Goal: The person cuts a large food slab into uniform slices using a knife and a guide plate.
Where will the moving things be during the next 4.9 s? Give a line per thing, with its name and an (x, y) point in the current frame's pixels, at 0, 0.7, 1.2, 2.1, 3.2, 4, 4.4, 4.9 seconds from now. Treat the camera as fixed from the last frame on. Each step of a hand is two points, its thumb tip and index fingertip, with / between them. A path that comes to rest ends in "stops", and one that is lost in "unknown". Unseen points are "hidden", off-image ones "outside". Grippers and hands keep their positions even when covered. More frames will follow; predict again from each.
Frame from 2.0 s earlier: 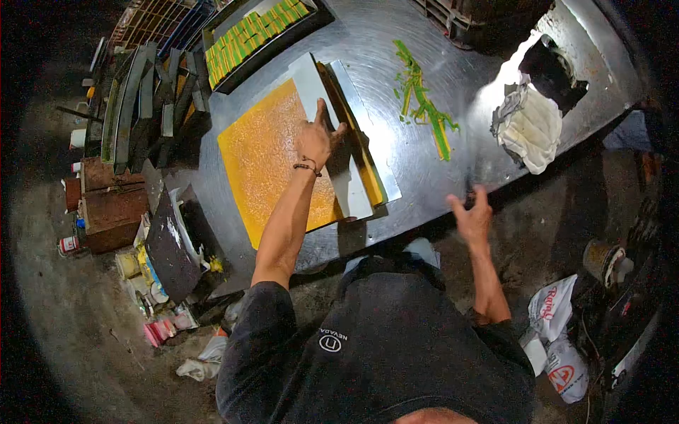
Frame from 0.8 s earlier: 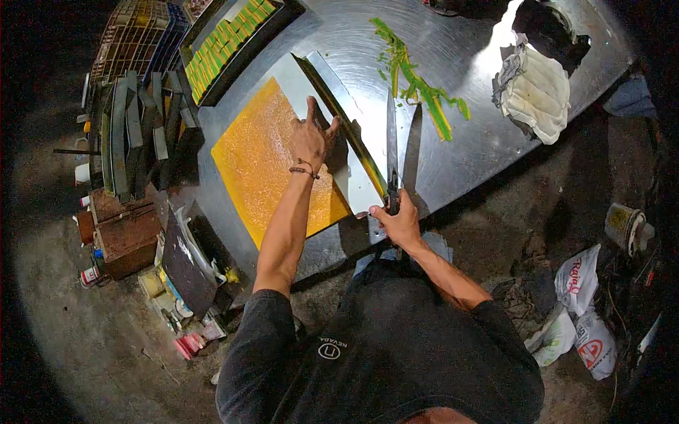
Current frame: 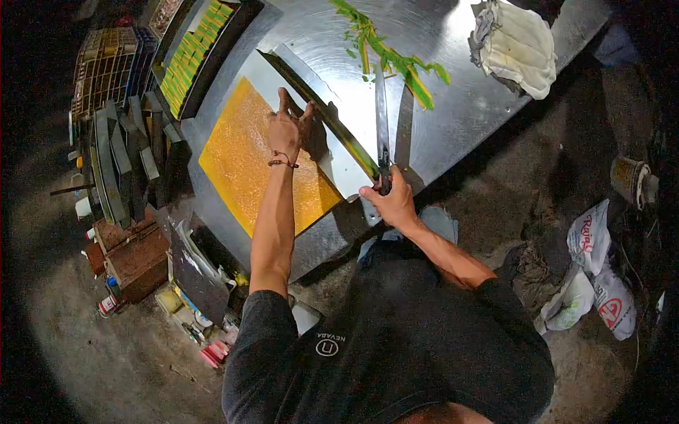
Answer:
long knife with black handle: (382, 129) (382, 127) (364, 125) (307, 94) (296, 80) (285, 70) stops
pale metal guide plate: (314, 125) (313, 124) (308, 124) (302, 118) (298, 116) stops
left hand: (314, 105)/(281, 87) (314, 106)/(280, 88) (297, 126)/(280, 88) (280, 83)/(259, 77) (291, 125)/(277, 86) stops
right hand: (362, 188)/(383, 183) (361, 187)/(382, 183) (372, 178)/(384, 165) (323, 136)/(335, 99) (312, 108)/(314, 82) (294, 102)/(287, 84) (299, 100)/(296, 85) (295, 101)/(296, 87)

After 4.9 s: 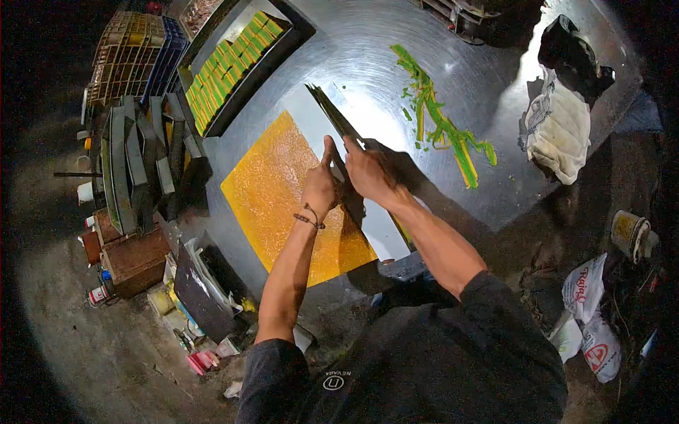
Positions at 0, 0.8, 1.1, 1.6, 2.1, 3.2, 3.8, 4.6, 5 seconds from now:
long knife with black handle: (341, 125) (360, 155) (365, 166) (378, 186) (395, 218) (420, 254) (365, 159) (422, 249) (388, 180)
pale metal guide plate: (343, 172) (346, 171) (345, 172) (347, 176) stops
long green and yellow food strip: hidden hidden hidden hidden hidden (371, 163) (371, 163) (371, 163) (394, 143)
short green and yellow food strip: hidden hidden hidden hidden hidden hidden hidden (411, 227) (425, 204)
right hand: (347, 160)/(348, 142) (369, 189)/(368, 170) (378, 204)/(378, 184) (393, 230)/(393, 206) (408, 256)/(408, 230) (424, 288)/(426, 266) (374, 190)/(373, 170) (430, 280)/(432, 259) (404, 219)/(401, 197)

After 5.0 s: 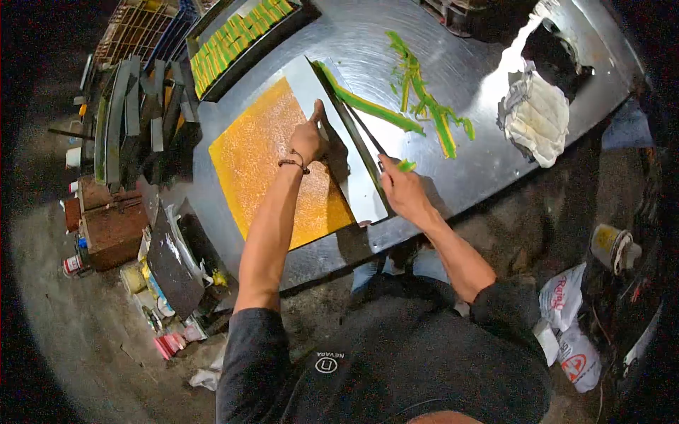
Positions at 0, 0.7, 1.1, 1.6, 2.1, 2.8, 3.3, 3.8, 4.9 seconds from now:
long knife with black handle: (371, 138) (355, 89) (399, 159) (424, 175) (369, 127) (408, 162) (408, 157) (358, 249) (381, 269)
pale metal guide plate: (336, 141) (335, 135) (340, 137) (339, 138) (333, 139) (333, 139) (333, 139) (333, 139) (324, 238)
large orange-topped food slab: (279, 162) (279, 162) (279, 162) (279, 162) (284, 172) (286, 168) (286, 172) (274, 193) (276, 181)
thin metal base sheet: (294, 158) (294, 158) (294, 158) (294, 158) (294, 170) (292, 166) (291, 171) (283, 198) (282, 189)
short green and yellow food strip: (405, 166) (390, 175) (399, 171) (440, 151) stops
left hand: (319, 133)/(319, 99) (317, 139)/(317, 101) (316, 135)/(318, 101) (329, 143)/(316, 110) (254, 259)/(246, 260) (256, 270)/(256, 264) (257, 265)/(263, 265) (207, 224)/(217, 233) (303, 262)/(305, 239)
right hand: (384, 175)/(382, 156) (362, 119)/(360, 107) (413, 204)/(410, 182) (438, 212)/(437, 189) (384, 161)/(388, 151) (406, 186)/(416, 175) (410, 187)/(417, 179) (351, 284)/(354, 284) (354, 272)/(363, 271)

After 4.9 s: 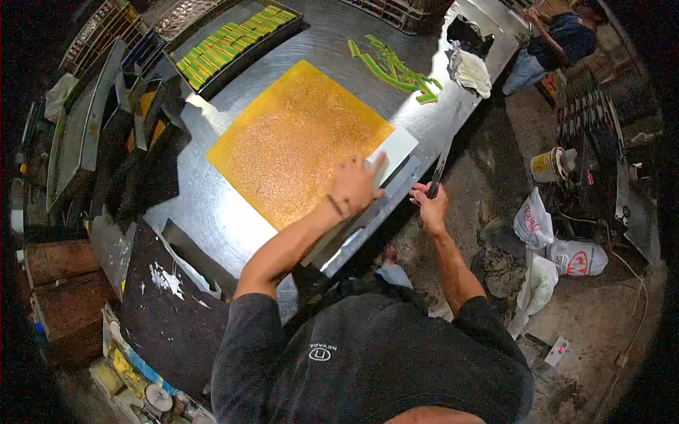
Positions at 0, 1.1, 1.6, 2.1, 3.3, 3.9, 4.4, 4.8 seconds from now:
long knife with black handle: (440, 170) (414, 118) (410, 117) (412, 120) (356, 68) (339, 70) (345, 80) (345, 77)
pale metal guide plate: (363, 194) (340, 125) (335, 124) (335, 128) (336, 121) stops
left hand: (378, 189)/(381, 157) (351, 91)/(320, 79) (343, 93)/(316, 73) (344, 91)/(316, 77) (345, 106)/(317, 75) (343, 102)/(320, 75) (338, 108)/(314, 79) (340, 111)/(317, 77)
right hand: (417, 190)/(424, 186) (418, 155)/(424, 151) (414, 151)/(420, 150) (417, 146)/(420, 148) (366, 88)/(362, 76) (349, 91)/(346, 79) (357, 97)/(350, 92) (358, 96)/(352, 91)

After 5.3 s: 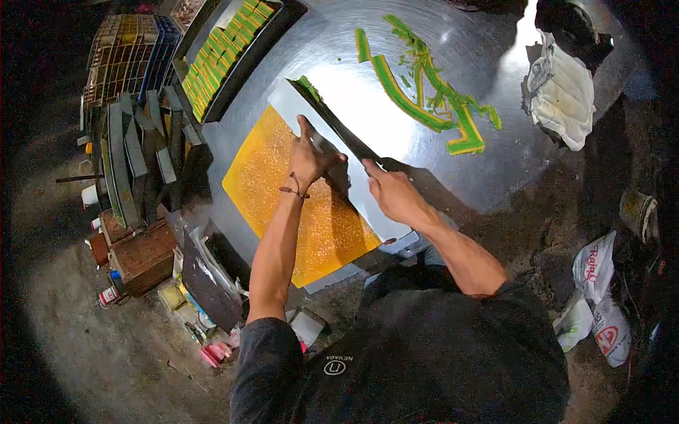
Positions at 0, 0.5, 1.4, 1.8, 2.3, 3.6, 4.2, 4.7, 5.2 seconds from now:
long knife with black handle: (351, 144) (376, 171) (409, 223) (413, 227) (423, 234) (390, 191) (374, 155) (336, 109) (406, 154)
right hand: (371, 180)/(367, 163) (392, 209)/(387, 185) (426, 258)/(424, 233) (428, 262)/(426, 236) (434, 269)/(434, 246) (408, 222)/(403, 203) (391, 190)/(385, 170) (356, 135)/(349, 118) (422, 203)/(419, 181)

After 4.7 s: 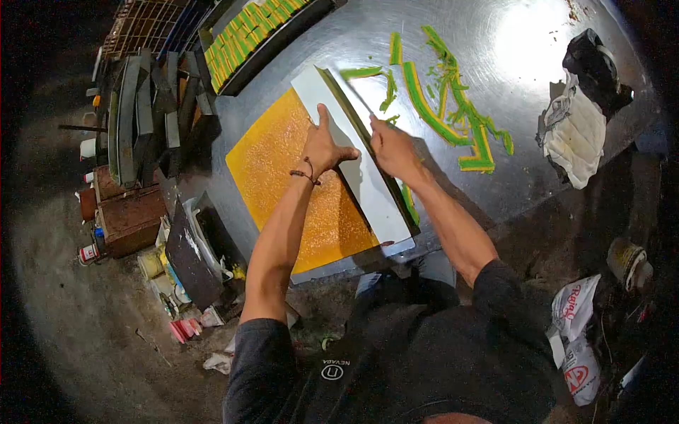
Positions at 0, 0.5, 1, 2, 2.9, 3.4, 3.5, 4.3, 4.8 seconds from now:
long knife with black handle: (361, 104) (420, 161) (447, 203) (416, 229) (407, 206) (415, 173) (418, 172) (392, 170) (455, 209)
ragged green and yellow food strip: (410, 204) (410, 204) (443, 181) (451, 184) stops
left hand: (358, 158)/(317, 108) (360, 155)/(318, 107) (358, 155)/(317, 105) (356, 153)/(317, 105) (360, 155)/(320, 108) (358, 153)/(316, 109) (356, 154)/(316, 105) (355, 160)/(316, 123) (292, 234)/(287, 229)
right hand: (375, 133)/(371, 116) (427, 211)/(427, 189) (452, 249)/(456, 228) (424, 267)/(426, 243) (420, 245)/(419, 223) (422, 221)/(421, 197) (429, 216)/(431, 192) (413, 200)/(409, 183) (463, 246)/(464, 227)

